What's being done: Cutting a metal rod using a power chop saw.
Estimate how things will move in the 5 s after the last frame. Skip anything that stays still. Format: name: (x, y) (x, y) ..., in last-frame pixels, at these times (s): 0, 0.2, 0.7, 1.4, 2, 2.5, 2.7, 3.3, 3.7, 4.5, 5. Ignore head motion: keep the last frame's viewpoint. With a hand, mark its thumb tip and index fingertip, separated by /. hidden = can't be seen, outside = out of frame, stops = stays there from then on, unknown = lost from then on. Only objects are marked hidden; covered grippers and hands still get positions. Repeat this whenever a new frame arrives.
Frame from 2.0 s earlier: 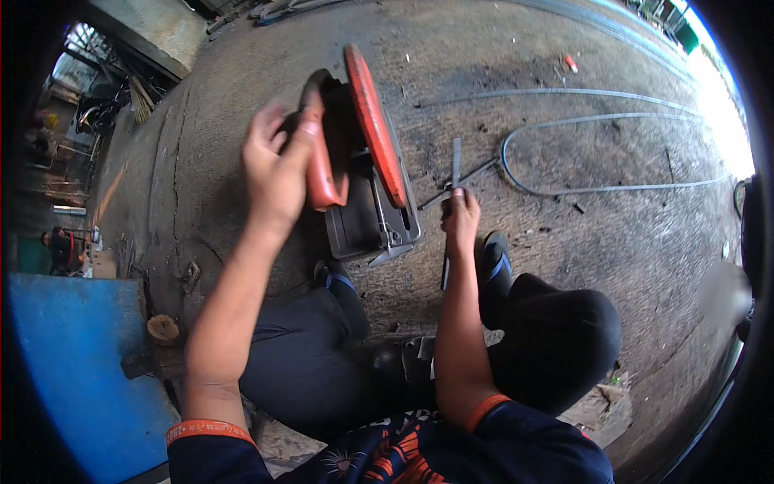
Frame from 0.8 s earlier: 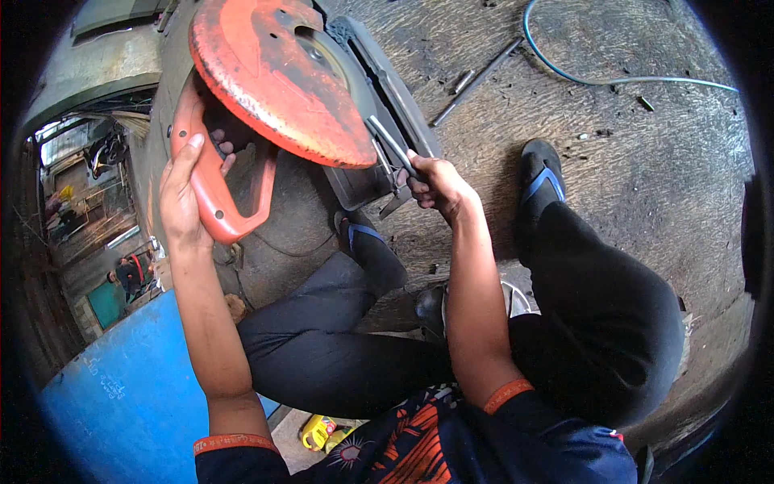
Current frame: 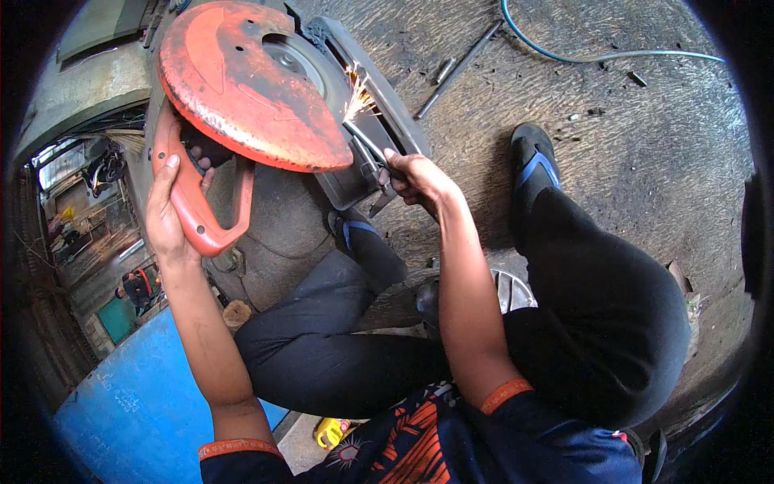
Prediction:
right hand: (387, 149)/(387, 181) (385, 150)/(386, 181) (383, 154)/(388, 174) (389, 152)/(384, 170) (387, 159)/(389, 167) (400, 146)/(394, 163) (392, 152)/(388, 170) (389, 155)/(387, 169) (389, 158)/(391, 168) stops

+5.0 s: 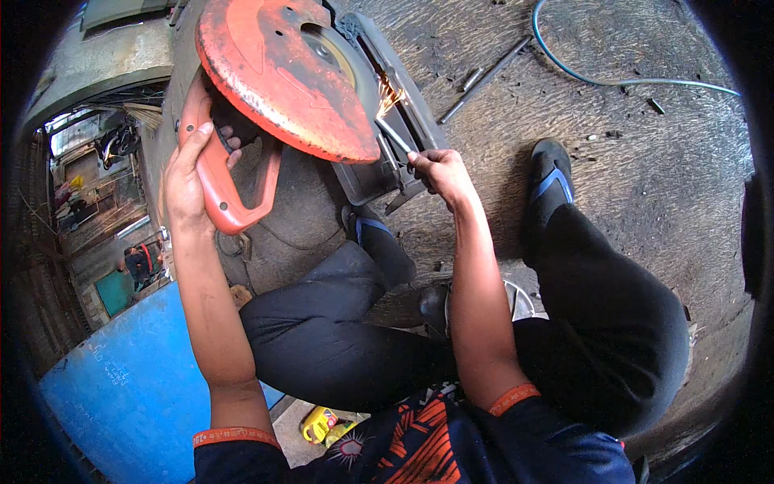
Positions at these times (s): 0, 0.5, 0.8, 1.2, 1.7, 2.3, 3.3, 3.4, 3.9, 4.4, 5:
short metal rod: (427, 169) (429, 172) (422, 172) (424, 170) (429, 168) (424, 168) (421, 169) (422, 169) (424, 168) (423, 168) (467, 108)
right hand: (409, 157)/(414, 172) (422, 146)/(415, 167) (408, 150)/(406, 171) (406, 152)/(407, 170) (412, 151)/(414, 161) (409, 154)/(410, 164) (413, 151)/(405, 164) (410, 153)/(405, 167) (406, 157)/(407, 163) (412, 152)/(408, 165) (412, 82)/(422, 78)

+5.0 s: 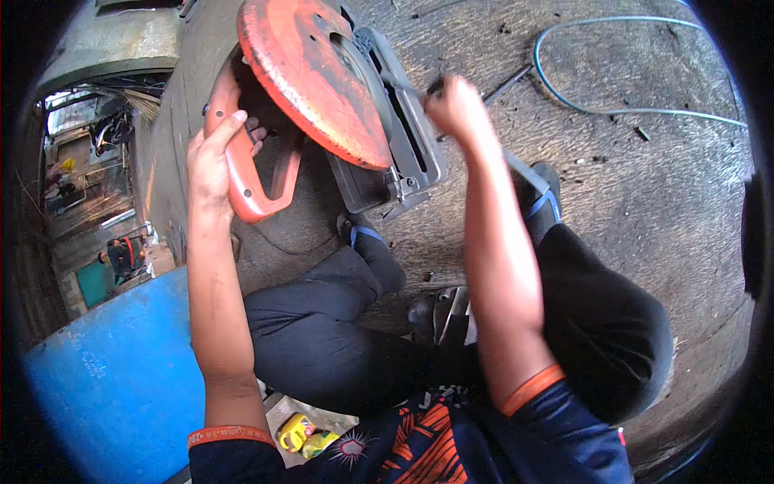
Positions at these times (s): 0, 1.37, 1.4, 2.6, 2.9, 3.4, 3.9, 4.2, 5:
short metal rod: (469, 128) (460, 84) (460, 84) (458, 138) (459, 139) (459, 127) (462, 97) (463, 90) (464, 129)
orange chop saw: (312, 99) (315, 119) stops
right hand: (422, 100)/(431, 98) (426, 97)/(419, 88) (426, 97)/(419, 88) (421, 121)/(431, 141) (420, 126)/(430, 142) (425, 130)/(434, 127) (429, 108)/(436, 107) (429, 104)/(436, 102) (438, 125)/(448, 130)

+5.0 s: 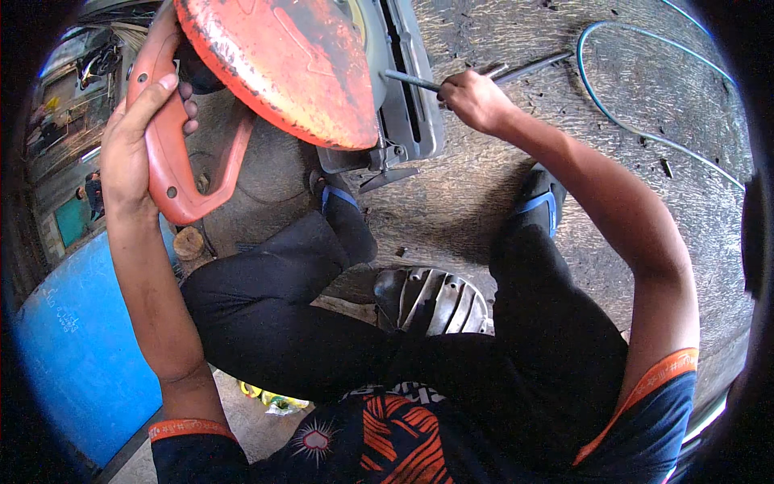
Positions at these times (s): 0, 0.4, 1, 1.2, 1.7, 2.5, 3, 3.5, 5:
short metal rod: (475, 103) (462, 111) (458, 122) (460, 125) (489, 71) (487, 44) (487, 43) (485, 42) (150, 427)
orange chop saw: (283, 68) (280, 69) (281, 69) (279, 69) (281, 71) (282, 70) (280, 69) hidden (289, 20)
right hand: (444, 92)/(455, 99) (428, 94)/(432, 100) (422, 104)/(422, 97) (424, 102)/(419, 90) (444, 69)/(450, 67) (431, 56)/(438, 52) (432, 55)/(434, 48) (442, 59)/(437, 51) (100, 423)/(125, 421)

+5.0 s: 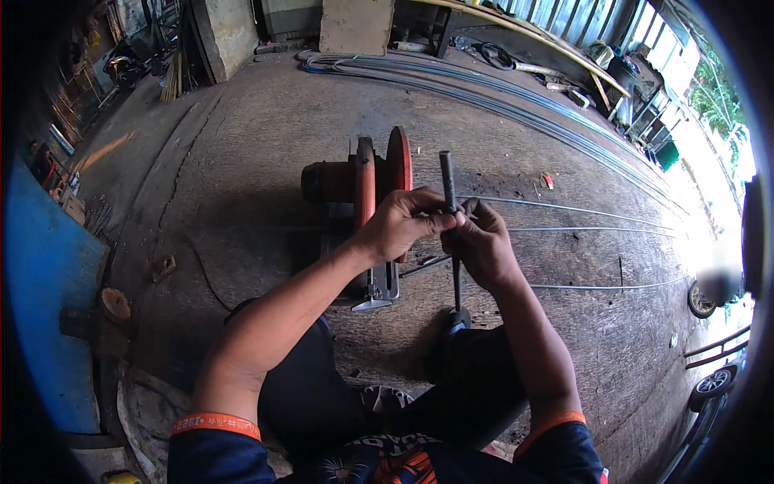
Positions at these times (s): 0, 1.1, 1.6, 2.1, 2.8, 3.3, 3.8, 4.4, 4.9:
short metal rod: (453, 230) (464, 202) (478, 221) (442, 199) (138, 332) (124, 348) (188, 342) stops
left hand: (452, 221)/(460, 212) (385, 165)/(387, 167) (373, 167)/(381, 166) (392, 173)/(389, 163) (228, 228)/(227, 220) (117, 317)/(115, 316) (198, 335)/(192, 332) (200, 341)/(197, 337) (201, 342)/(191, 335)
right hand: (459, 213)/(462, 219) (460, 217)/(442, 210) (445, 215)/(434, 213) (462, 213)/(453, 210) (289, 240)/(287, 216) (156, 332)/(156, 326) (216, 342)/(219, 338) stops

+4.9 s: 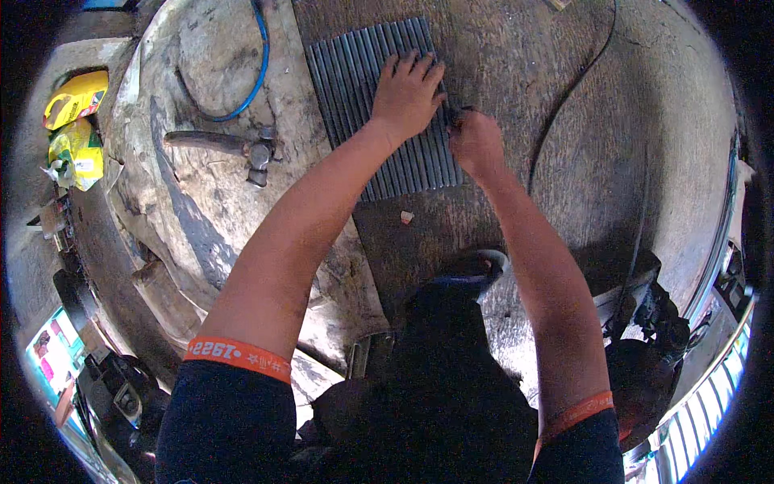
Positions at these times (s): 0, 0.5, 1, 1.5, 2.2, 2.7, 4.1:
short metal rod: (446, 103) (445, 105) (493, 136) hidden hidden hidden hidden
orange chop saw: (635, 378) (635, 378) (635, 378) (632, 376) (645, 349) hidden (645, 344)
left hand: (441, 93)/(444, 65) (442, 101)/(440, 70) (643, 237)/(650, 226) (616, 452)/(631, 445) (676, 437)/(678, 427) unknown
right hand: (454, 128)/(457, 124) (453, 129)/(451, 117) (645, 246)/(655, 233) (583, 446)/(584, 441) (548, 339)/(545, 335) (541, 329)/(539, 328) (538, 337)/(535, 330)

